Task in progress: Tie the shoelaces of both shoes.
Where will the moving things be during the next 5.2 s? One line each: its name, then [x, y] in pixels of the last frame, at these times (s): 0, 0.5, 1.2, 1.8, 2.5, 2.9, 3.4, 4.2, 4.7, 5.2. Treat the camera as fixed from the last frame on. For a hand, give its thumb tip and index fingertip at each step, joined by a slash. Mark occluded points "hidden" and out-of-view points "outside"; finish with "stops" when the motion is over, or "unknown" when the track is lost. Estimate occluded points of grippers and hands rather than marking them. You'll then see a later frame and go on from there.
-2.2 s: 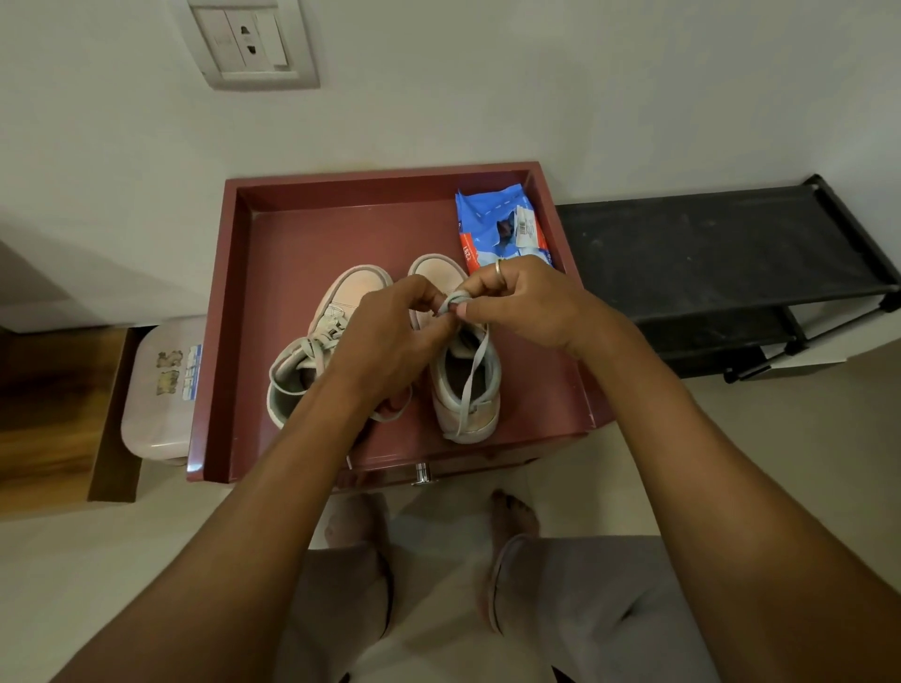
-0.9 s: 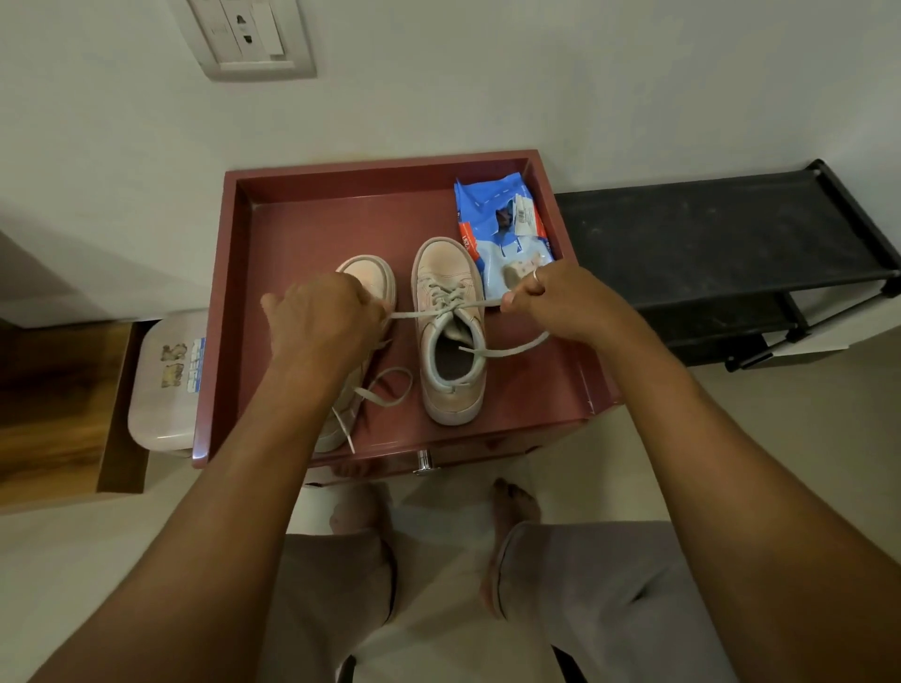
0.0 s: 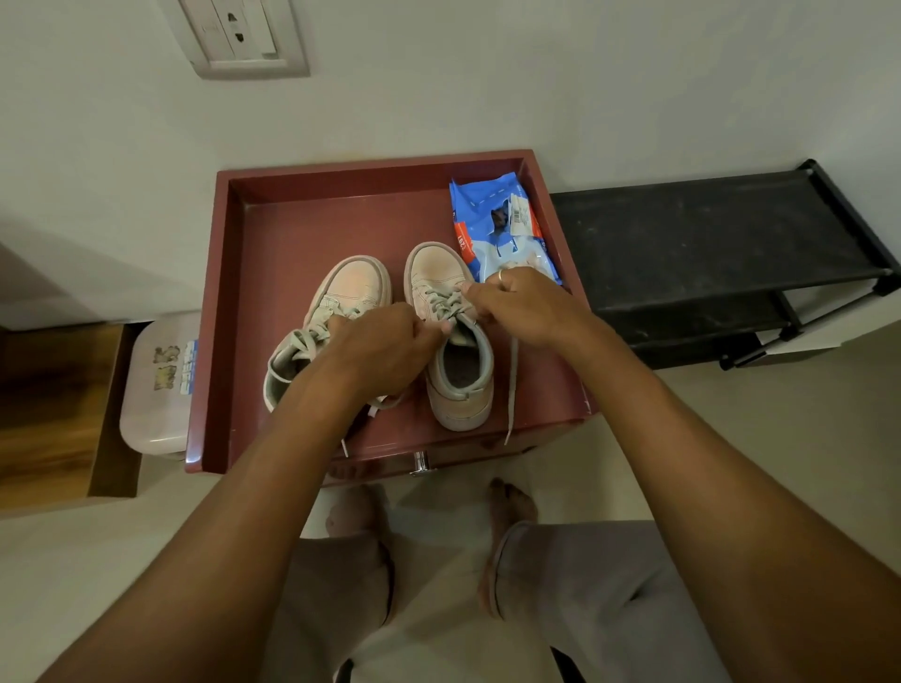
pink sneaker with pale laces: [325, 335] [325, 335] [325, 335] [325, 335] [325, 335] [325, 335] [325, 335] [325, 335] [307, 387] [260, 404]
left hand: [448, 312]/[414, 350] [418, 238]/[440, 283] [434, 278]/[446, 253] [453, 298]/[425, 273] [431, 282]/[426, 313] [437, 284]/[431, 310] [431, 279]/[428, 310] [405, 308]/[394, 333] [309, 336]/[285, 345] [287, 351]/[289, 362]
right hand: [464, 282]/[497, 315] [471, 234]/[455, 267] [459, 270]/[454, 254] [448, 296]/[433, 283] [440, 305]/[435, 250] [447, 286]/[433, 270] [447, 312]/[430, 273] [499, 288]/[513, 284] [396, 298]/[379, 283] [327, 354]/[340, 349]

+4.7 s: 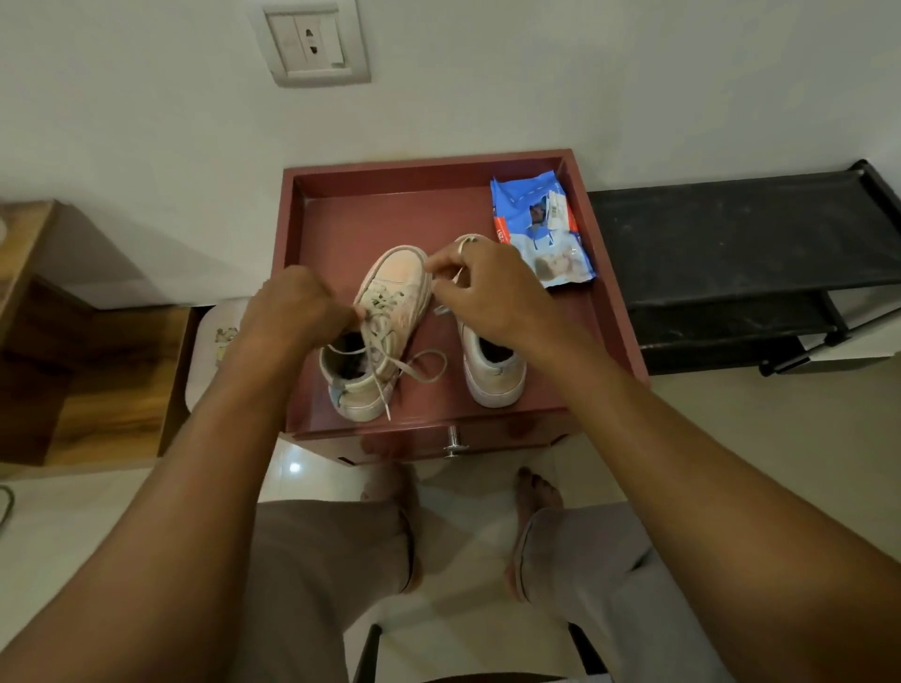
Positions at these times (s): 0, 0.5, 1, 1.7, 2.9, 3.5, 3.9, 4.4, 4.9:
left hand: [363, 310]/[342, 318] [345, 323]/[345, 333] [317, 195]/[339, 231] [261, 260]/[241, 236] [378, 246]/[363, 283] [354, 224]/[361, 237] [374, 255]/[390, 233] [385, 268]/[393, 238] [377, 247]/[379, 256]
right hand: [442, 278]/[427, 265] [378, 327]/[390, 324] [389, 284]/[389, 309] [386, 325]/[387, 316] [371, 322]/[376, 274] [421, 253]/[417, 238] [377, 284]/[367, 287] [385, 258]/[383, 242] [378, 269]/[432, 169]

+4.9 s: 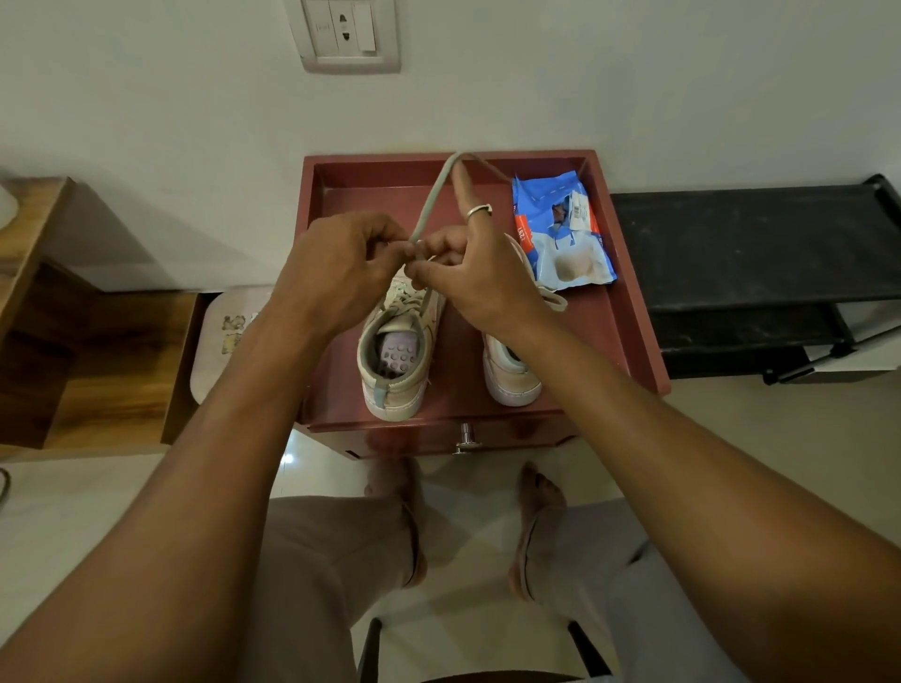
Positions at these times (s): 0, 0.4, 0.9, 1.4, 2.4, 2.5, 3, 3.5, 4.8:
left hand: [412, 238]/[411, 248] [417, 242]/[414, 243] [410, 235]/[409, 235] [398, 236]/[382, 262] [348, 287]/[320, 311] [347, 293]/[324, 300] [381, 300]/[398, 303] [369, 236]/[374, 287] [387, 279]/[396, 281]
right hand: [410, 261]/[469, 162] [411, 249]/[431, 222] [405, 265]/[416, 287] [424, 250]/[418, 254] [449, 276]/[442, 294] [441, 292]/[449, 315] [411, 297]/[432, 268] [418, 274]/[430, 303] [415, 272]/[400, 273]

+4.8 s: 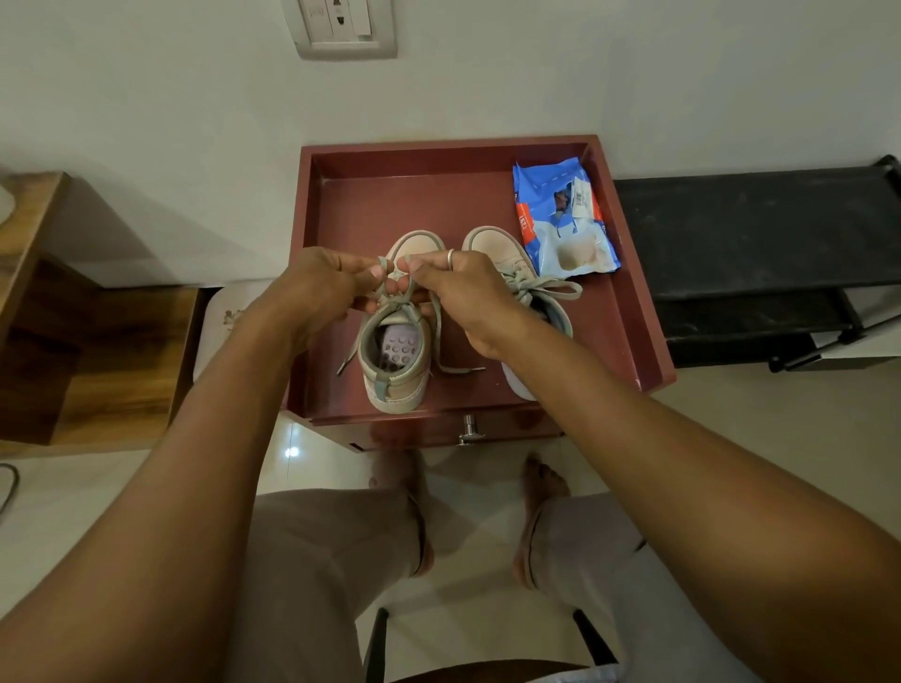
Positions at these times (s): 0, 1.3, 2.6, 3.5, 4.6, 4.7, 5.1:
left hand: [386, 270]/[395, 273] [392, 299]/[374, 282] [392, 273]/[371, 301] [380, 258]/[356, 296] [370, 268]/[359, 310] [375, 251]/[366, 301] [406, 255]/[391, 313]
right hand: [414, 263]/[399, 264] [392, 285]/[414, 293] [395, 284]/[399, 293] [408, 260]/[415, 265] [472, 278]/[471, 290] [477, 271]/[468, 273] [478, 272]/[516, 245]

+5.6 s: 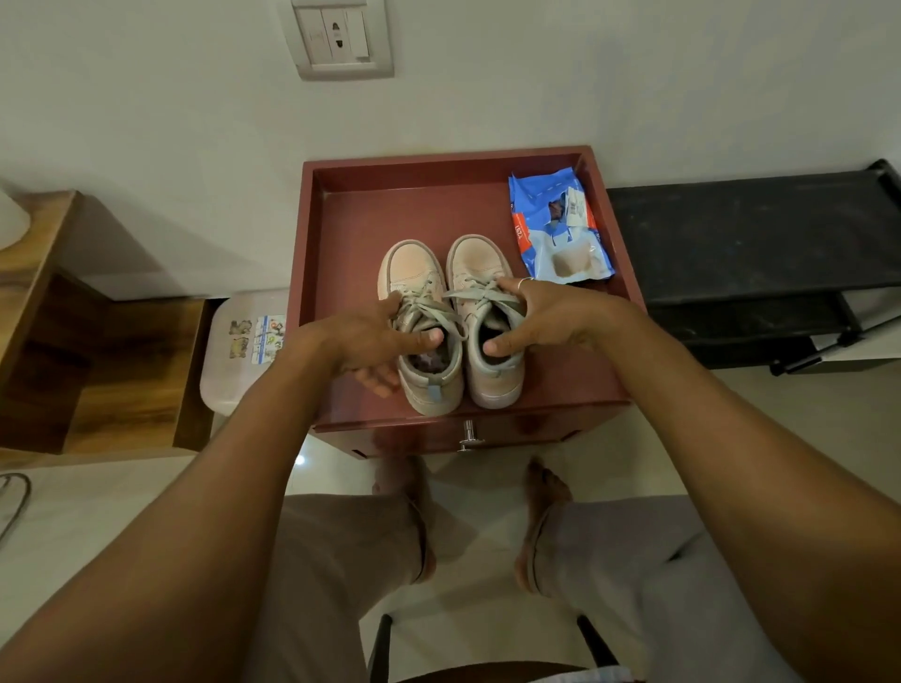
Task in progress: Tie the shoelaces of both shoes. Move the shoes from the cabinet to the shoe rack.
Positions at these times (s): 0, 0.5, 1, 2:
pink sneaker with pale laces: [421, 325] [421, 325] [433, 285] [721, 190]
pink sneaker with pale laces: [486, 320] [486, 318] [512, 280] [811, 186]
left hand: [443, 343]/[421, 307] [418, 363]/[415, 310] [427, 322]/[430, 260] [734, 202]/[718, 211]
right hand: [487, 351]/[501, 283] [502, 333]/[498, 268] [525, 290]/[525, 230] [826, 200]/[820, 151]

